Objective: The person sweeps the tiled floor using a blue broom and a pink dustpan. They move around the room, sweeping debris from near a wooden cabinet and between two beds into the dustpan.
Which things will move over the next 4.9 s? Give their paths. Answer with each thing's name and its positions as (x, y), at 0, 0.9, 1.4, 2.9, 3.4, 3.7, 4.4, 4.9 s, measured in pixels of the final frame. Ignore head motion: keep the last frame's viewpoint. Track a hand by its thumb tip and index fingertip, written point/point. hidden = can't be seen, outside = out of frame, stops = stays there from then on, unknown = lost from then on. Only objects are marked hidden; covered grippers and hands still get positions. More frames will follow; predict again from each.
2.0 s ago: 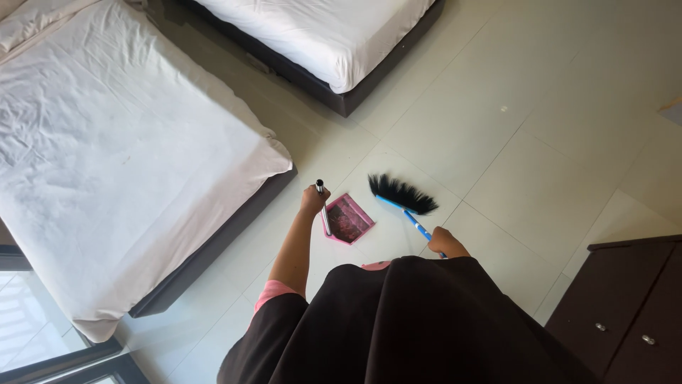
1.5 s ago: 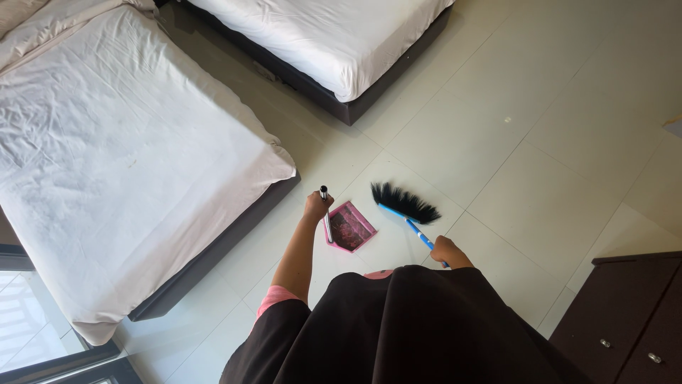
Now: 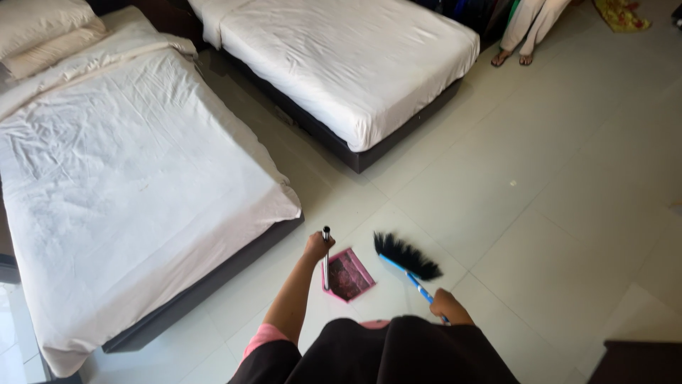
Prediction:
blue broom with black bristles: (408, 273) (409, 272) (409, 272) (424, 252) (457, 265) (437, 272) (395, 271) (418, 250)
right hand: (436, 308)/(439, 306) (436, 310)/(438, 308) (435, 310)/(440, 306) (488, 319)/(489, 308) (478, 314)/(478, 317) (454, 319)/(455, 320) (429, 325)/(430, 321) (481, 319)/(482, 309)

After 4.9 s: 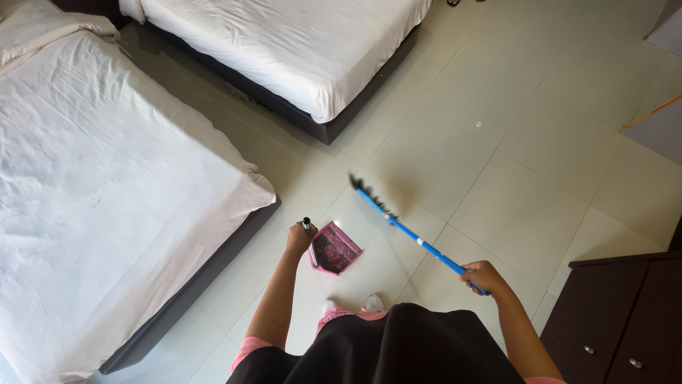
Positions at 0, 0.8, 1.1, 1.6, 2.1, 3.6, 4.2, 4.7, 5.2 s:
blue broom with black bristles: (394, 222) (405, 242) (401, 244) (396, 242) (397, 241) (375, 238) (392, 221) (417, 238) (376, 236)
pink long-handled dustpan: (332, 250) (331, 253) (329, 253) (330, 253) (332, 251) (331, 246) (331, 250) (338, 253) (351, 238)
left hand: (313, 229)/(311, 234) (315, 227)/(311, 233) (313, 226)/(311, 232) (322, 229)/(318, 232) (324, 227)/(320, 230) (316, 217)/(313, 224) (321, 223)/(317, 227) (325, 210)/(322, 217) (342, 204)/(339, 211)
right hand: (462, 279)/(462, 268) (417, 291)/(420, 289) (412, 289)/(416, 288) (408, 295)/(414, 290) (409, 294)/(415, 289) (399, 293)/(403, 289) (445, 289)/(447, 277) (434, 286)/(438, 283) (443, 289)/(438, 280)

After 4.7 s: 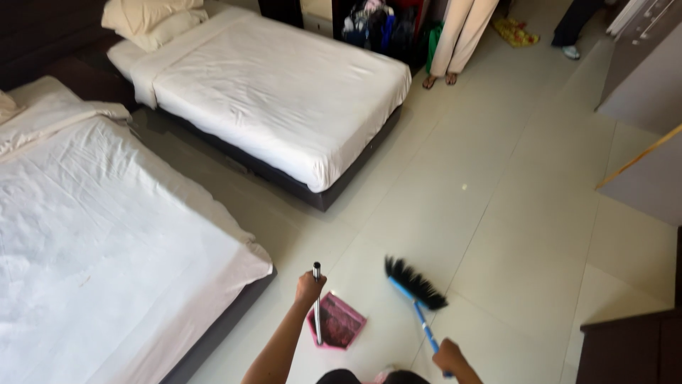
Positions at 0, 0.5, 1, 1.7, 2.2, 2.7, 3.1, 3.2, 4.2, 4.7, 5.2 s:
blue broom with black bristles: (416, 302) (374, 301) (457, 278) (414, 293) (401, 273) (386, 295) (365, 276) (377, 264) (429, 266) (424, 281) (482, 302)
pink long-handled dustpan: (336, 322) (349, 305) (356, 283) (360, 279) (352, 274) (336, 280) (340, 280) (341, 276) (384, 306) (396, 319) (422, 338)
left hand: (321, 276)/(318, 284) (339, 269)/(335, 277) (345, 263)/(343, 268) (348, 252)/(344, 258) (343, 246)/(337, 252) (335, 252)/(330, 255) (342, 252)/(341, 255) (342, 251)/(340, 252) (352, 291)/(349, 298) (362, 312)/(359, 322) (389, 328)/(382, 338)
right hand: (439, 355)/(443, 352) (449, 358)/(443, 348) (481, 341)/(481, 343) (446, 358)/(447, 360) (447, 362)/(447, 354) (383, 361)/(392, 360) (419, 347)/(424, 339) (430, 329)/(434, 320) (475, 303)/(472, 299) (524, 319)/(513, 306) (529, 358)/(523, 348)

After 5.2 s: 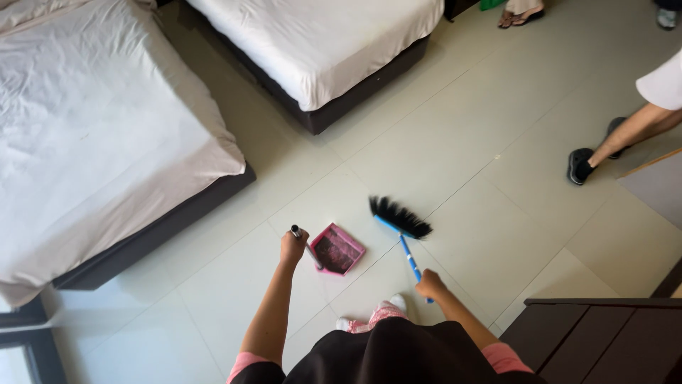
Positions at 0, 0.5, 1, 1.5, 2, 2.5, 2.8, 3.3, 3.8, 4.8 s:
blue broom with black bristles: (401, 236) (363, 253) (400, 221) (436, 204) (396, 209) (439, 148) (441, 147) (394, 138) (353, 136) (361, 136)
pink long-handled dustpan: (336, 251) (334, 256) (338, 251) (348, 242) (365, 232) (386, 199) (372, 194) (325, 199) (306, 195) (311, 192)
left hand: (307, 233)/(301, 241) (318, 228)/(314, 235) (317, 229)/(313, 235) (317, 223)/(313, 230) (332, 205)/(329, 211) (333, 206)/(332, 205) (319, 202)/(320, 201) (282, 199)/(284, 200) (268, 198)/(270, 201) (282, 171)/(282, 177)
right hand: (420, 290)/(422, 283) (422, 302)/(418, 298) (452, 279)/(451, 269) (471, 254)/(469, 252) (476, 220)/(467, 215) (487, 174)/(482, 173) (463, 176)/(464, 177) (407, 171)/(409, 173) (388, 173)/(388, 170) (427, 161)/(424, 158)

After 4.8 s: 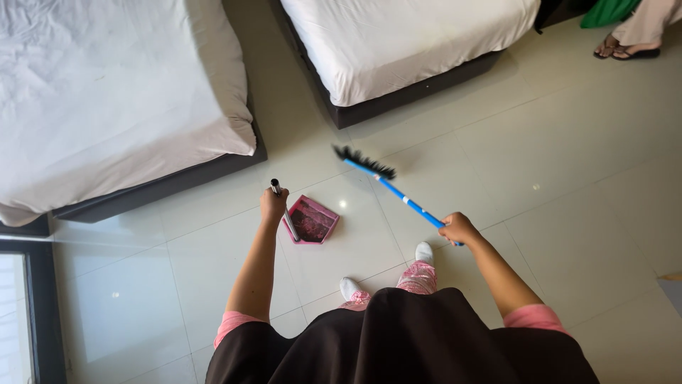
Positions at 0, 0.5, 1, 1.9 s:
blue broom with black bristles: (379, 178) (474, 149) (441, 178) (476, 120)
pink long-handled dustpan: (309, 222) (370, 192) (402, 179) (398, 174)
left hand: (284, 192)/(283, 198) (340, 168)/(337, 173) (383, 154)/(380, 162) (376, 152)/(373, 160)
right hand: (442, 235)/(441, 225) (484, 202)/(484, 204) (485, 215)/(486, 217) (485, 151)/(484, 153)

